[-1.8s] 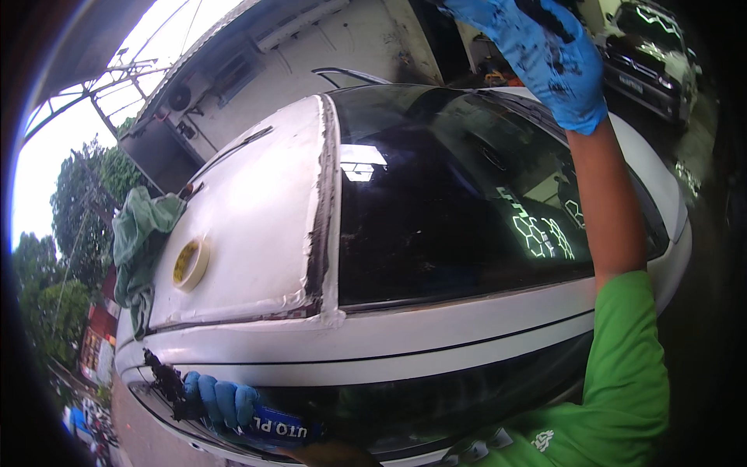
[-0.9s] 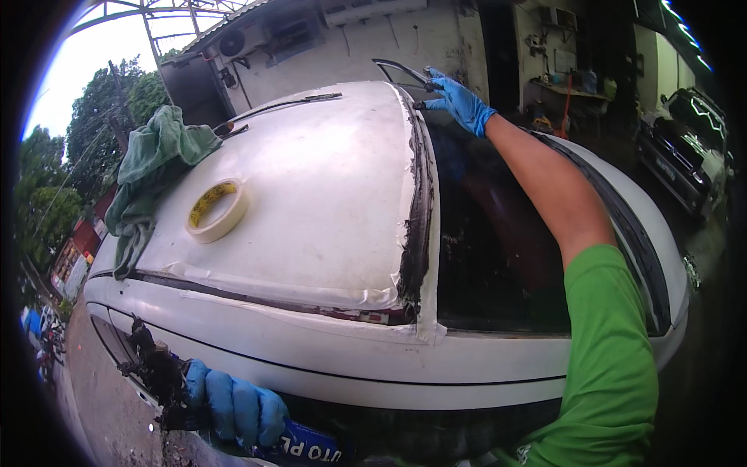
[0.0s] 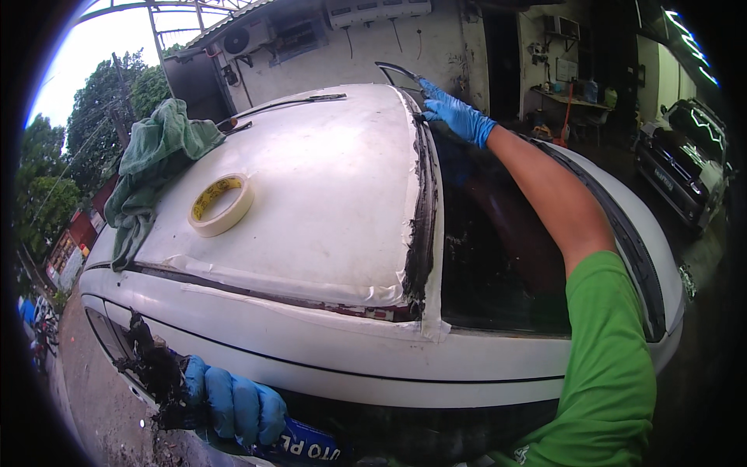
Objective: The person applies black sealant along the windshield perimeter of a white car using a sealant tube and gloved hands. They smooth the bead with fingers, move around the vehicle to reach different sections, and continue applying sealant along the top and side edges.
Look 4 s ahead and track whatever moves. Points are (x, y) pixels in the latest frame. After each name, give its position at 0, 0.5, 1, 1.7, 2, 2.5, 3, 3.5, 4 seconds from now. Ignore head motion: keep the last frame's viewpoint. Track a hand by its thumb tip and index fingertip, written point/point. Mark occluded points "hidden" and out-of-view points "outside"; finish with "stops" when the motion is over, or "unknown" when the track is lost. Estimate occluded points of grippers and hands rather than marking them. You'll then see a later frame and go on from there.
right hand: (425, 108)/(416, 85) (431, 127)/(398, 91) (426, 130)/(381, 100) (439, 157)/(393, 109) (455, 115)/(420, 65) (423, 104)/(413, 89) (410, 109)/(404, 106) (419, 120)/(408, 114) (427, 127)/(408, 90)

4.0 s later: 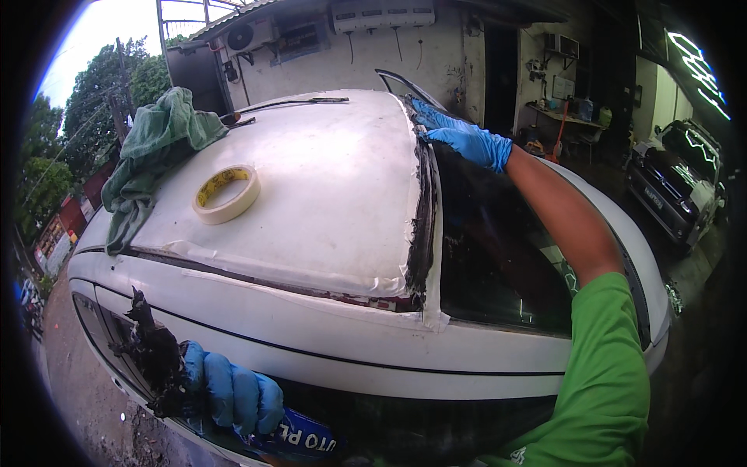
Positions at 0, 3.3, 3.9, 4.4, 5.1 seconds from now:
left hand: (170, 384)/(186, 373) (179, 401)/(182, 375) stops
right hand: (429, 135)/(413, 99) (432, 146)/(405, 117) (440, 181)/(411, 157) (460, 244)/(422, 164) (485, 365)/(415, 261)

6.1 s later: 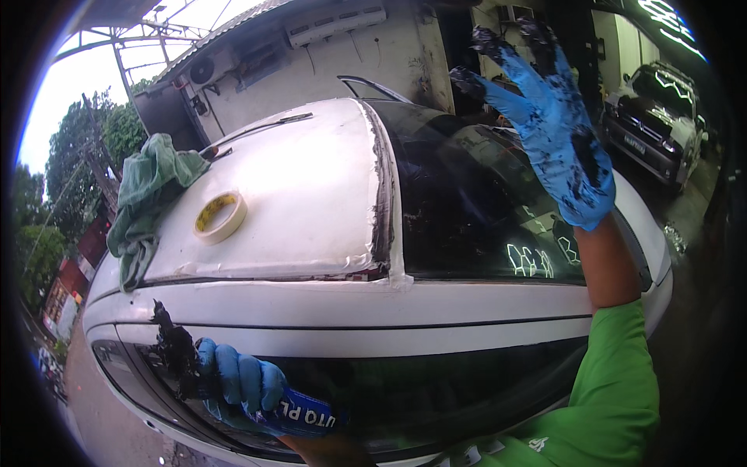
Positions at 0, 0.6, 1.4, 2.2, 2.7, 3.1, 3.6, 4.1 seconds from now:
blue sealant tube with black-caked nozzle: (247, 392) (329, 455) outside (398, 464) (341, 464) (264, 393) (233, 359) (246, 356)
left hand: (194, 372)/(205, 372) (289, 460)/(304, 426) outside/(324, 459) (390, 457)/(377, 431) (313, 457)/(316, 427) (212, 368)/(220, 328) (188, 341)/(196, 310) (203, 348)/(210, 314)
right hand: (504, 140)/(499, 90) (512, 384)/(477, 229) outside outside/(373, 389) (498, 298)/(419, 220) (531, 126)/(468, 97) (414, 94)/(395, 72) (396, 102)/(381, 85)

